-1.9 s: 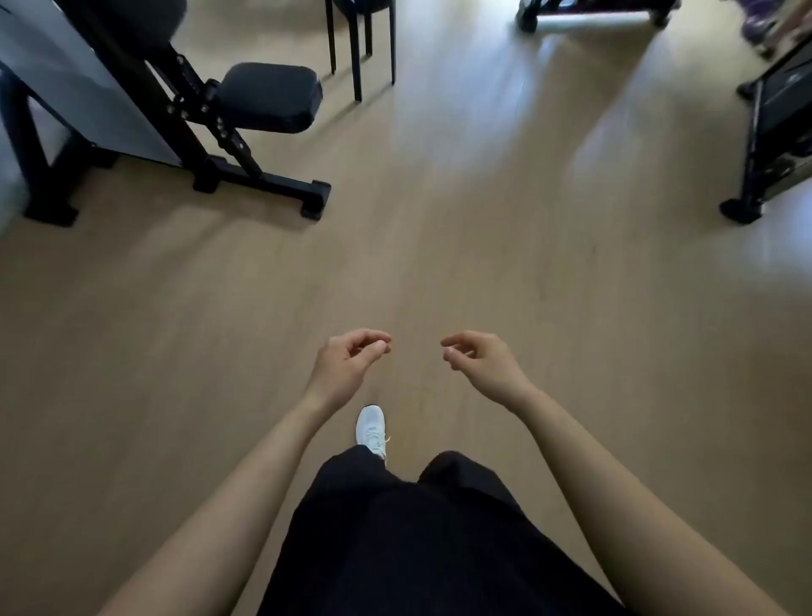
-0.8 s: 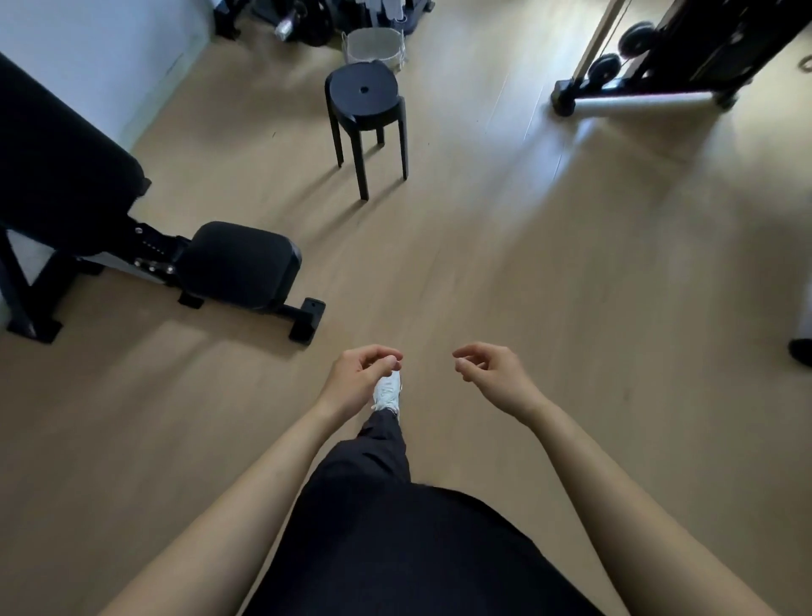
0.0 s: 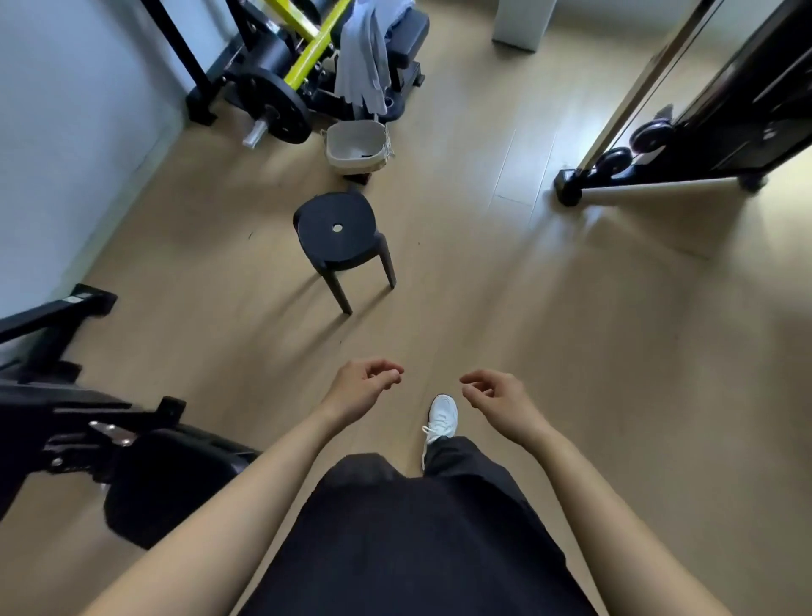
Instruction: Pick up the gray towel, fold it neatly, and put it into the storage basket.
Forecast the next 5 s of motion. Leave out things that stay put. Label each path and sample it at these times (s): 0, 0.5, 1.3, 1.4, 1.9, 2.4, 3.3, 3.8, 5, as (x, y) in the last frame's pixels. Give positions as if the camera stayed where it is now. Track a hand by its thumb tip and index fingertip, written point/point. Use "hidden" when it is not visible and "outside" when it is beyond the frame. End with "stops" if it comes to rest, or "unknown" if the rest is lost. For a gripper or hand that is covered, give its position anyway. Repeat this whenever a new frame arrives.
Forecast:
gray towel: (370, 61) (370, 61) (370, 61) (370, 61) (370, 61) (395, 72) (392, 13) (328, 38) (380, 128)
left hand: (397, 374)/(405, 376) (396, 176)/(404, 178) outside outside outside (370, 15)/(368, 19) outside outside (330, 94)/(331, 90)
right hand: (464, 389)/(459, 385) (478, 174)/(473, 178) outside outside outside (378, 1)/(374, 1) outside outside (344, 76)/(347, 79)

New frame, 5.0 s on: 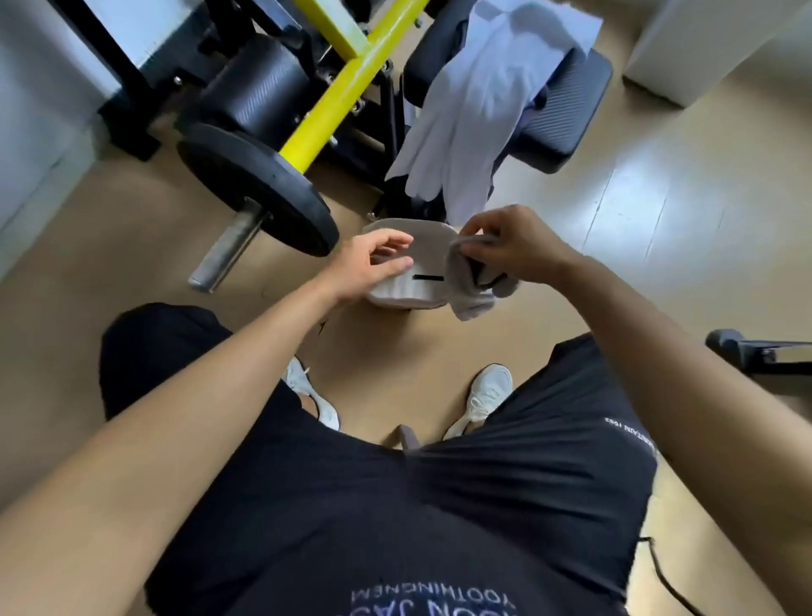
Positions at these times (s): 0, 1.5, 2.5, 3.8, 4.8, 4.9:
gray towel: (475, 277) (366, 312) (377, 343) (379, 359) (390, 323) (375, 337)
left hand: (408, 267)/(410, 248) (257, 255)/(276, 252) (365, 319)/(364, 317) (374, 324)/(375, 319) (352, 287)/(351, 288) (359, 292)/(361, 290)
right hand: (458, 245)/(461, 245) (443, 304)/(469, 324) (379, 317)/(371, 286) (378, 335)/(370, 324) (444, 286)/(435, 280) (435, 300)/(418, 283)

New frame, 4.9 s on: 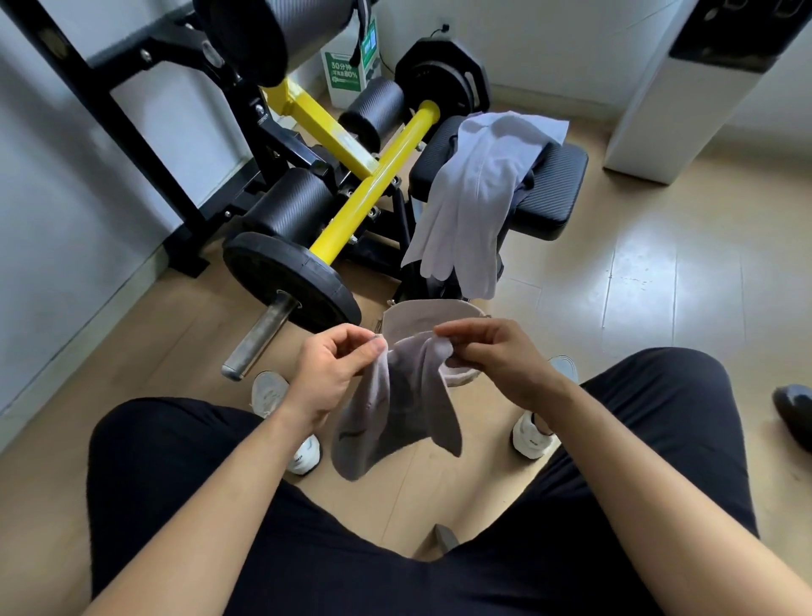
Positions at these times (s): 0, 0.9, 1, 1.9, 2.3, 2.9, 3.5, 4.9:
gray towel: (401, 400) (425, 419) (413, 417) (394, 362) (399, 365) (397, 343) (396, 354) (408, 357)
left hand: (381, 344)/(382, 343) (424, 384)/(419, 362) (425, 380)/(416, 365) (318, 316)/(316, 314) (312, 314)/(312, 311) (296, 315)/(297, 310) (298, 322)/(300, 317) (309, 330)/(317, 326)
right hand: (456, 351)/(437, 335) (414, 359)/(424, 359) (411, 361)/(420, 361) (465, 368)/(463, 361) (495, 354)/(490, 351) (495, 322)/(489, 319) (490, 329)/(497, 321) (515, 317)/(516, 312)

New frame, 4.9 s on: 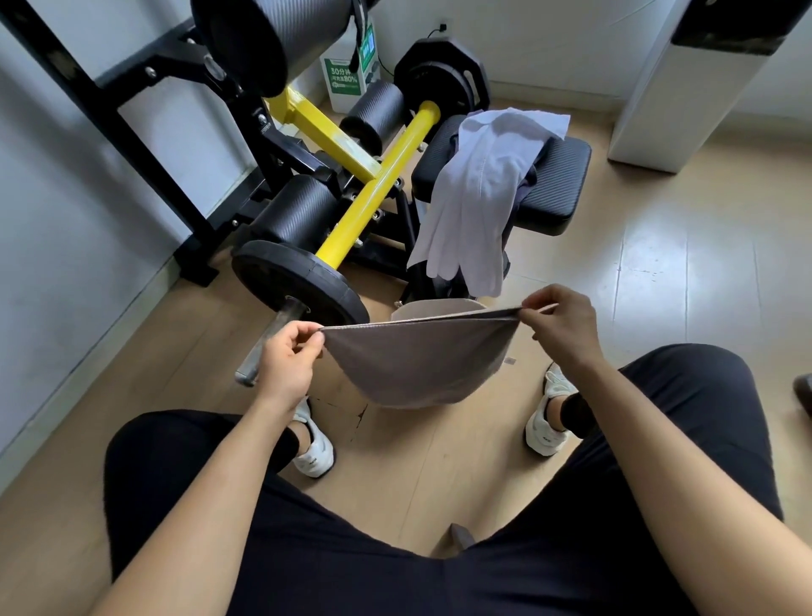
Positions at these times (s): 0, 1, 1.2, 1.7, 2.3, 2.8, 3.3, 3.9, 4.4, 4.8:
gray towel: (416, 358) (423, 354) (420, 355) (426, 367) (411, 362) (405, 374) (438, 367) (409, 359) (374, 343) (383, 329)
left hand: (317, 334)/(325, 331) (327, 327)/(329, 328) (339, 328)/(341, 330) (397, 343)/(402, 335) (397, 343)/(399, 331) (366, 345)/(369, 334) (435, 371)/(430, 342) (369, 311)/(374, 309) (293, 295)/(298, 297) (283, 303)/(287, 311)
right hand: (523, 314)/(523, 309) (515, 301)/(517, 302) (503, 310)/(503, 311) (437, 339)/(424, 335) (431, 352)/(418, 331) (452, 333)/(454, 331) (434, 343)/(434, 339) (433, 385)/(435, 376) (469, 375)/(468, 370) (492, 306)/(490, 308)

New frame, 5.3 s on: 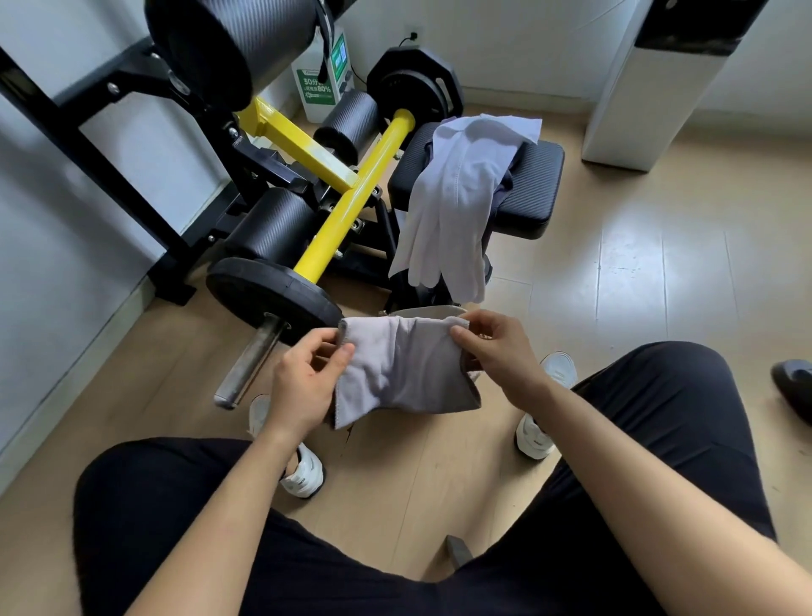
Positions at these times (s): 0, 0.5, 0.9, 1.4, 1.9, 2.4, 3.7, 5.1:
gray towel: (403, 365) (405, 374) (390, 353) (381, 353) (380, 362) (395, 357) (395, 375) (394, 354)
left hand: (349, 347)/(345, 341) (399, 365)/(392, 348) (374, 344)/(367, 342) (333, 327)/(337, 321) (324, 330)/(335, 343) (361, 370)/(353, 314) (396, 391)/(382, 338) (395, 381)/(375, 354)
right hand: (453, 328)/(448, 329) (414, 356)/(407, 339) (419, 363)/(401, 342) (417, 358)/(417, 350) (418, 372)/(404, 319) (419, 384)/(418, 314) (400, 407)/(392, 342) (399, 368)/(396, 330)

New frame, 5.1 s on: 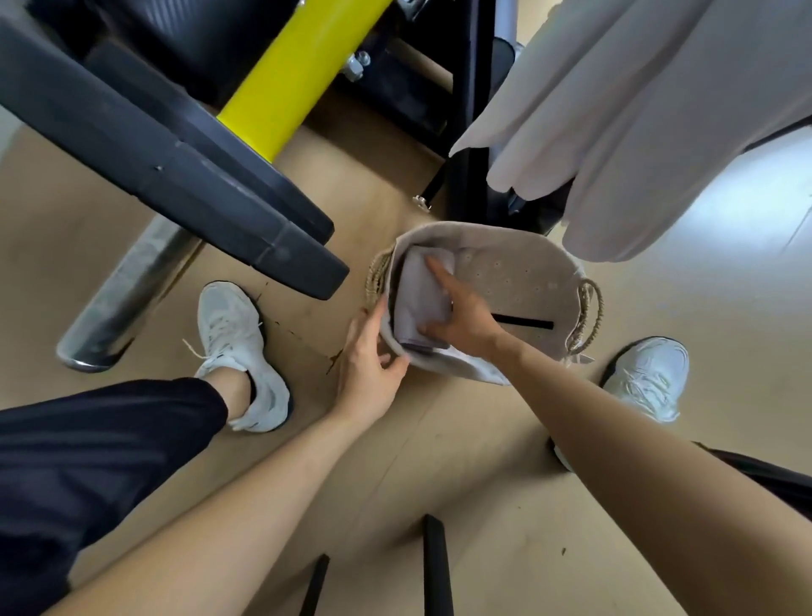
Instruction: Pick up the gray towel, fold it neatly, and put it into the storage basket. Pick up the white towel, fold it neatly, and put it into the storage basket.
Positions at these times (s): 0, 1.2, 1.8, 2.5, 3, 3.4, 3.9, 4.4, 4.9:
gray towel: (420, 298) (436, 315) stops
white towel: (660, 114) (660, 114) outside outside (481, 227) (503, 392) (582, 369) (483, 409) (376, 454)
left hand: (408, 356)/(387, 299) (426, 354)/(421, 329) outside unknown
right hand: (422, 325)/(433, 254) (567, 302)/(568, 281) outside outside unknown

